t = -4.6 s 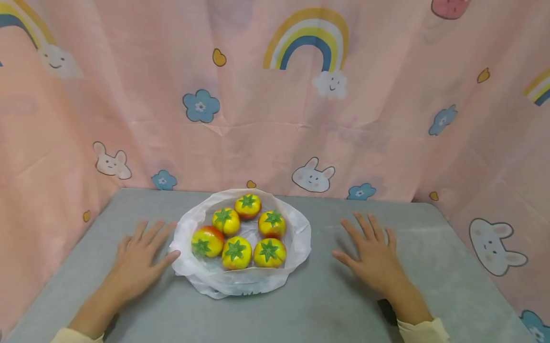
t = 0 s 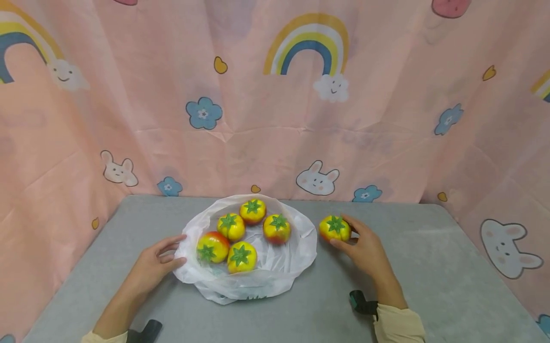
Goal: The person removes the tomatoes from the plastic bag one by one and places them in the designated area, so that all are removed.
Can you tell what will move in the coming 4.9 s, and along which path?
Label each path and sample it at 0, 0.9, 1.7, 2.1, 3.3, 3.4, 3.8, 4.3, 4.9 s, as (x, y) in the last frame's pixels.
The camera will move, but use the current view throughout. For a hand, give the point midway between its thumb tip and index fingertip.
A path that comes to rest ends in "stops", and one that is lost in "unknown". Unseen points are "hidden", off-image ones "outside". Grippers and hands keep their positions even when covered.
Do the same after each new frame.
yellow-red tomato: (277, 229) (277, 229) (277, 229) (277, 229) (274, 228) (273, 228) (268, 230) (269, 240) (270, 237)
right hand: (344, 227) (346, 230) (326, 217) (289, 217) (280, 226) (280, 226) (277, 229) (277, 239) (280, 236)

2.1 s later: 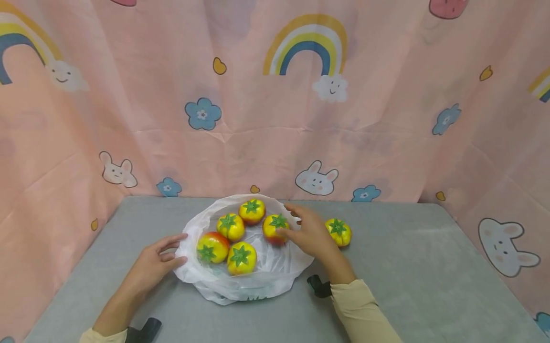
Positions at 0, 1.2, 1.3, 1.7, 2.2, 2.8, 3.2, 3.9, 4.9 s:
yellow-red tomato: (276, 229) (274, 228) (272, 228) (268, 230) (268, 240) (270, 237) (287, 238) (324, 230) (369, 229)
right hand: (289, 217) (280, 226) (279, 226) (277, 229) (277, 239) (280, 236) (294, 238) (331, 230) (373, 228)

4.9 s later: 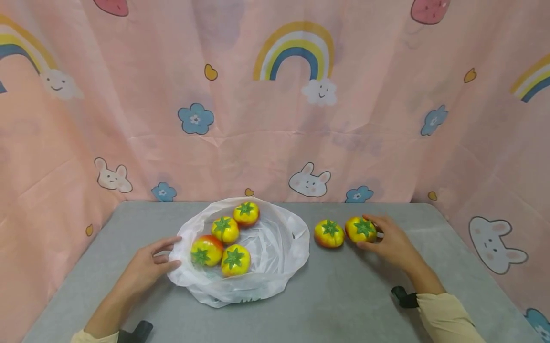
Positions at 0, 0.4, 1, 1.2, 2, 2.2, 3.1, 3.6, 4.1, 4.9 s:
right hand: (366, 228) (363, 230) (361, 231) (362, 231) (362, 226) (349, 224) (266, 245) (243, 250) (239, 257) (244, 257)

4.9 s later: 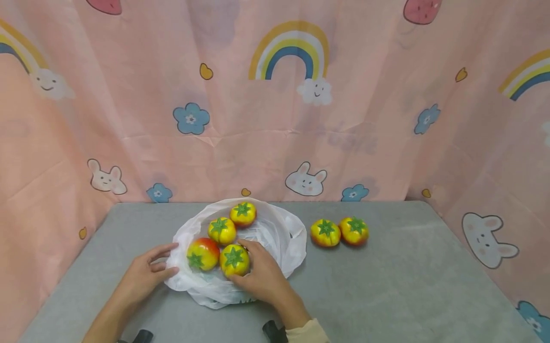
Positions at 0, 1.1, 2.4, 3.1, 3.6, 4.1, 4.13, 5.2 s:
yellow-red tomato: (235, 260) (235, 261) (270, 248) (285, 244) (299, 236) (317, 228) (320, 227) (366, 213)
right hand: (241, 257) (243, 260) (278, 247) (294, 242) (307, 235) (327, 227) (328, 226) (374, 210)

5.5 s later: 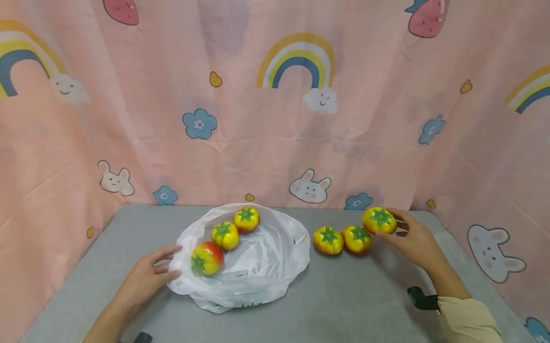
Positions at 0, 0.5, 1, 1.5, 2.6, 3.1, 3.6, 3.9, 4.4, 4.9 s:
yellow-red tomato: (379, 222) (383, 231) (382, 237) stops
right hand: (387, 219) (392, 229) (391, 234) (392, 234) (302, 224) (247, 242) (216, 256) (211, 259) stops

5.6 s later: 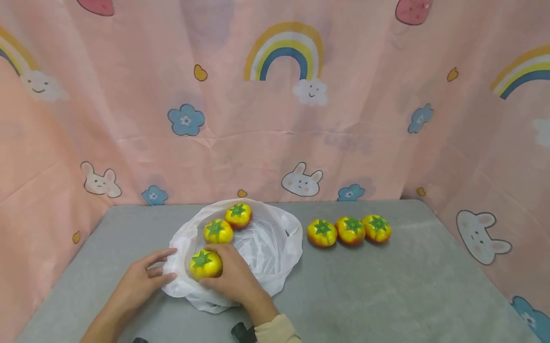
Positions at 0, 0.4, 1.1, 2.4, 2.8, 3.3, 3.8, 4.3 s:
yellow-red tomato: (205, 265) (207, 264) (210, 248) (272, 254) (274, 259) (288, 256) (308, 254) (324, 255)
right hand: (212, 262) (215, 261) (220, 245) (279, 251) (282, 256) (294, 253) (314, 251) (331, 253)

